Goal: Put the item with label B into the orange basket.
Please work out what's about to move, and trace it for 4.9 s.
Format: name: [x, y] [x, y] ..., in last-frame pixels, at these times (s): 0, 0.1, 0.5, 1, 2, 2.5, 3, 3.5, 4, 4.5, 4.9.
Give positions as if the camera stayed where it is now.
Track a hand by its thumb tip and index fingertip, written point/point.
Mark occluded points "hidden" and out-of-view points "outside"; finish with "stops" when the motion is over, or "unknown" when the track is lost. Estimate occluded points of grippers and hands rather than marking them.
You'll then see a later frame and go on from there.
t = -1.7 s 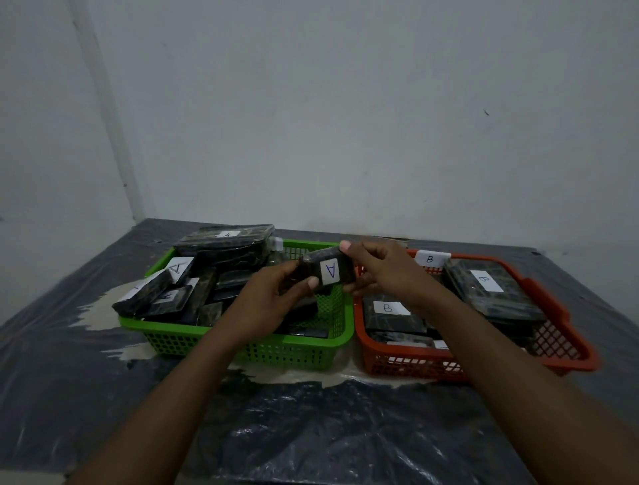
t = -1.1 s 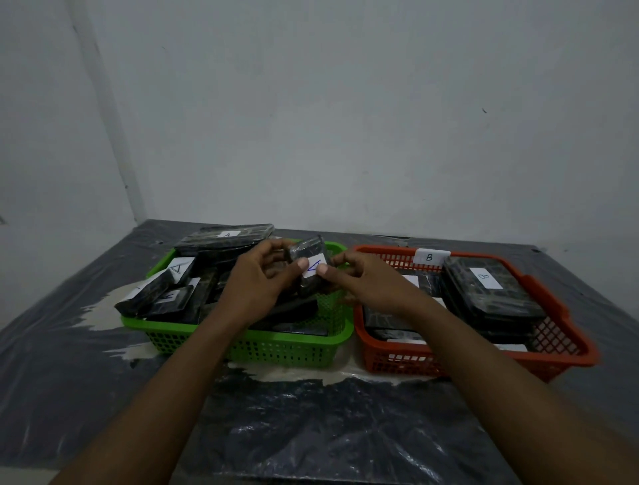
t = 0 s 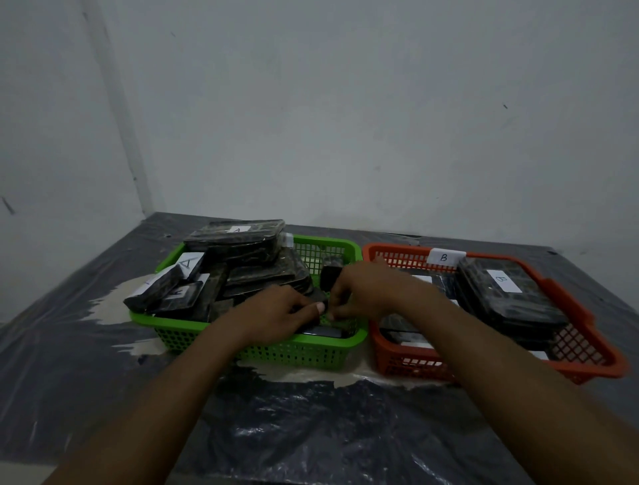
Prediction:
small black packet labeled A: [332, 272] [328, 277] [327, 276] [334, 251] [301, 279] [323, 266] [327, 310] [324, 313] [328, 316] stops
left hand: [324, 304]/[299, 329] [323, 306]/[306, 328] [316, 309]/[311, 317] [327, 306]/[316, 271] [292, 262]/[293, 246] [283, 305]/[286, 302] [274, 292]/[282, 281] [276, 295]/[271, 294] [270, 288]/[265, 294] [264, 289]/[256, 265] [270, 294]/[259, 263]
right hand: [332, 311]/[335, 312] [332, 282]/[331, 280] [333, 280]/[325, 247] [332, 244]/[342, 234] [299, 284]/[298, 253] [315, 268]/[317, 241] [328, 306]/[336, 292] [311, 298]/[329, 288] [249, 266]/[276, 212] [274, 268]/[290, 237] [283, 306]/[287, 235]

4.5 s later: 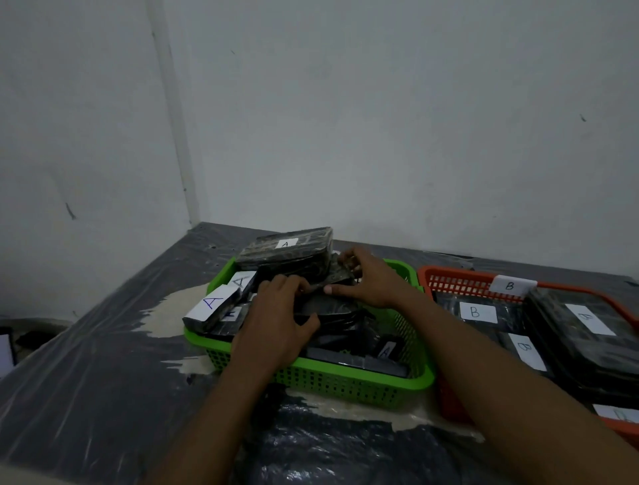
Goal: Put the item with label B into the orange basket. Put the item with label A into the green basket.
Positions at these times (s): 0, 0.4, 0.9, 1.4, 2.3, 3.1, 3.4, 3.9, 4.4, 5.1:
large black package labeled B: [327, 291] [331, 298] [347, 299] [357, 306] [414, 288] [590, 304] [598, 290] [545, 301] [494, 303] [503, 305]
long black packet labeled A: hidden hidden hidden hidden hidden [348, 311] [348, 311] [348, 311] [348, 311] [363, 307]
left hand: [317, 313]/[309, 287] [323, 319]/[311, 284] [312, 325]/[317, 285] [317, 317]/[324, 284] [342, 227]/[301, 200] [529, 272]/[488, 239] [529, 276]/[507, 258] [516, 292]/[489, 257] [465, 323]/[463, 296] [351, 307]/[359, 285]
right hand: [325, 290]/[340, 256] [335, 331]/[338, 254] [353, 292]/[360, 261] [370, 316]/[364, 279] [413, 278]/[413, 260] [560, 279]/[550, 262] [593, 285]/outside [531, 346]/[520, 262] [488, 337]/[482, 277] [395, 304]/[395, 272]

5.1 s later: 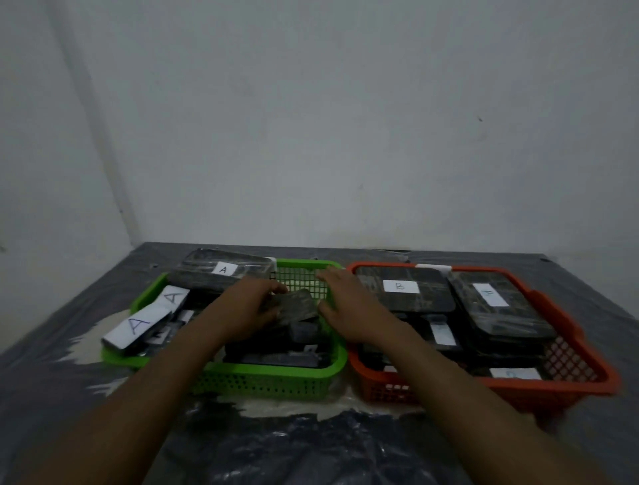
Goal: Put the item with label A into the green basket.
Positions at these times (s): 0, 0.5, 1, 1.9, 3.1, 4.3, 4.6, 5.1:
long black packet labeled A: [289, 308] [287, 308] [275, 299] [308, 268] [327, 313] stops
long dark packet labeled B: hidden hidden hidden [268, 327] [259, 328] [259, 307] [260, 294] [262, 254]
left hand: [277, 310]/[285, 288] [274, 333]/[272, 315] [272, 280]/[276, 278] [296, 270]/[285, 250] [246, 333]/[232, 353] [250, 324]/[243, 296] [224, 292]/[229, 287] [272, 281]/[268, 266]
right hand: [317, 301]/[319, 271] [314, 302]/[320, 279] [324, 291]/[324, 275] [317, 258]/[320, 242] [274, 329]/[270, 312] [278, 302]/[266, 289] [287, 286]/[278, 271] [281, 283]/[278, 275]

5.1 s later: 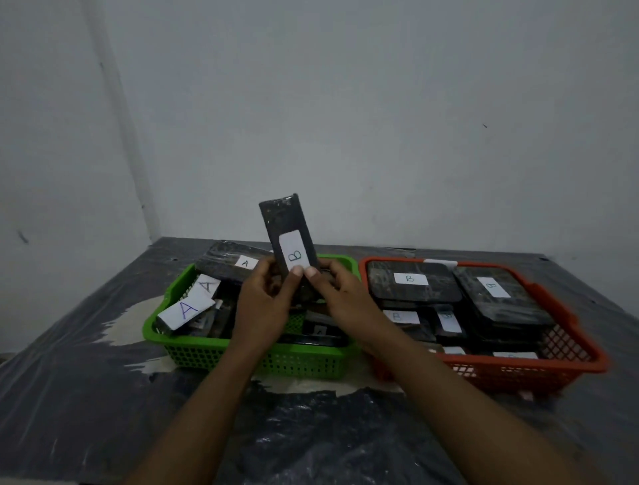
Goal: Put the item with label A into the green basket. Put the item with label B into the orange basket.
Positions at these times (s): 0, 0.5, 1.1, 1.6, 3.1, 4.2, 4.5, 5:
long dark packet labeled B: [291, 244] [391, 265] [427, 315] [423, 314] [421, 319] stops
long plastic-wrapped packet labeled B: [280, 304] [280, 304] [280, 304] [280, 304] [305, 299] [337, 263] [399, 283] [434, 308]
left hand: [300, 268]/[295, 255] [376, 275]/[370, 247] [412, 326]/[411, 304] [396, 317]/[399, 303] [300, 310]/[300, 292] [310, 262]/[309, 238] [371, 296]/[373, 264] [404, 315]/[408, 290]
right hand: [308, 270]/[302, 264] [417, 255]/[419, 233] [445, 328]/[437, 305] [441, 329]/[438, 308] [344, 286]/[339, 278] [358, 279]/[353, 253] [421, 295]/[411, 266] [447, 318]/[437, 292]

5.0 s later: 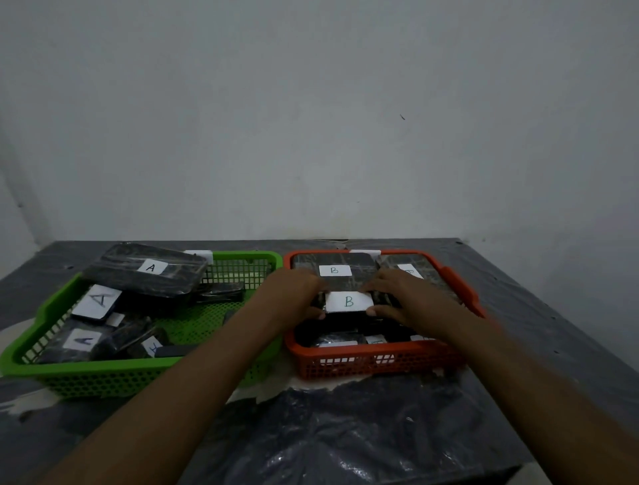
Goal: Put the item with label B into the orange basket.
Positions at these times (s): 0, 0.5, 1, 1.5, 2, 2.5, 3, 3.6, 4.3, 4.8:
long plastic-wrapped packet labeled B: [348, 301] [343, 295] stops
slim shiny packet labeled B: [218, 292] [218, 292] [218, 292] [218, 292] [214, 293] [228, 289] [233, 275] [233, 272] [240, 238] [321, 269]
left hand: [325, 309]/[330, 283] [322, 301]/[323, 279] [318, 299]/[314, 269] [216, 330]/[198, 350] [212, 330]/[192, 354] [212, 330]/[192, 354] [213, 298]/[205, 268] [198, 268]/[195, 255] [233, 264]/[228, 250] [308, 287]/[309, 256]
right hand: [367, 308]/[357, 283] [360, 303]/[352, 278] [341, 295]/[338, 269] [224, 287]/[225, 273] [219, 301]/[225, 286] [234, 294]/[242, 271] [242, 274]/[244, 276] [251, 256]/[252, 276] [249, 254]/[233, 260] [347, 262]/[348, 243]

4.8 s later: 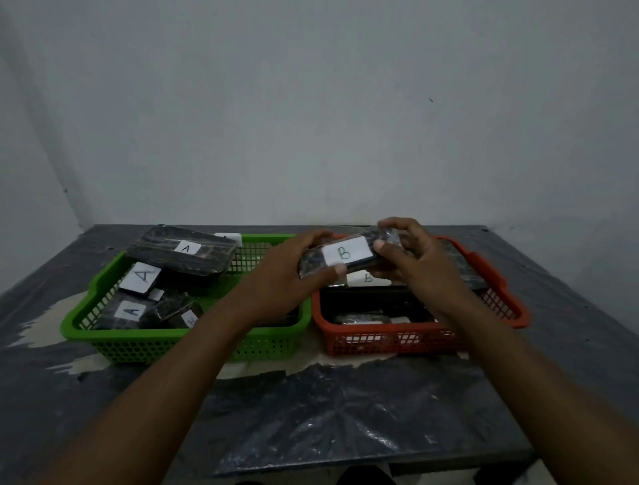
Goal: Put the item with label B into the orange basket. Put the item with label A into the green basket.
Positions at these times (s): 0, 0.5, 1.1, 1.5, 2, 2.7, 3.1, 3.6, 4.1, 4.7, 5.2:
slim shiny packet labeled B: [348, 251] [374, 298] [368, 306] [361, 305] [387, 306] stops
large black package labeled A: [184, 250] [184, 250] [184, 250] [184, 250] [184, 250] [185, 251] [202, 219] [242, 255] [246, 266] [238, 272] [267, 263]
left hand: [339, 265]/[339, 236] [360, 312]/[363, 278] [342, 312]/[345, 293] [343, 308]/[342, 295] [224, 303]/[206, 316] [213, 309]/[196, 329] [204, 300]/[192, 302] [229, 271]/[234, 238] [227, 292]/[238, 263] [193, 269]/[201, 244] [117, 279]/[124, 253]
right hand: [376, 242]/[377, 224] [403, 313]/[395, 283] [392, 318]/[399, 299] [370, 299]/[390, 293] [239, 275]/[249, 263] [202, 265]/[224, 262] [227, 230]/[244, 224] [266, 245]/[278, 212] [271, 262]/[277, 254] [265, 274]/[273, 273] [183, 280]/[186, 265]

